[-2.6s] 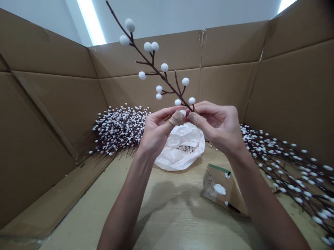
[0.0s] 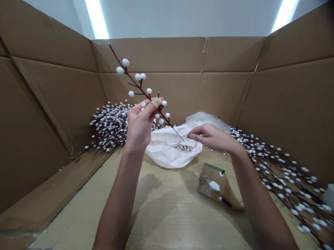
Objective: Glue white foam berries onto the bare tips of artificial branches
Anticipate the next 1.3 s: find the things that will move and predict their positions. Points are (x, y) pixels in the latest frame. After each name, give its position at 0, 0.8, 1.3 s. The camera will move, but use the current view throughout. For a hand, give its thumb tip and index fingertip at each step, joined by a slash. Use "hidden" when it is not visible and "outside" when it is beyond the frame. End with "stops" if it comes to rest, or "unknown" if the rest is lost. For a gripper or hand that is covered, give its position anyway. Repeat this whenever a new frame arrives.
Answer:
white foam berry: (161, 122) (156, 125) (155, 128)
right hand: (189, 138)/(187, 143) (180, 149)/(182, 146) (184, 147)/(183, 147)

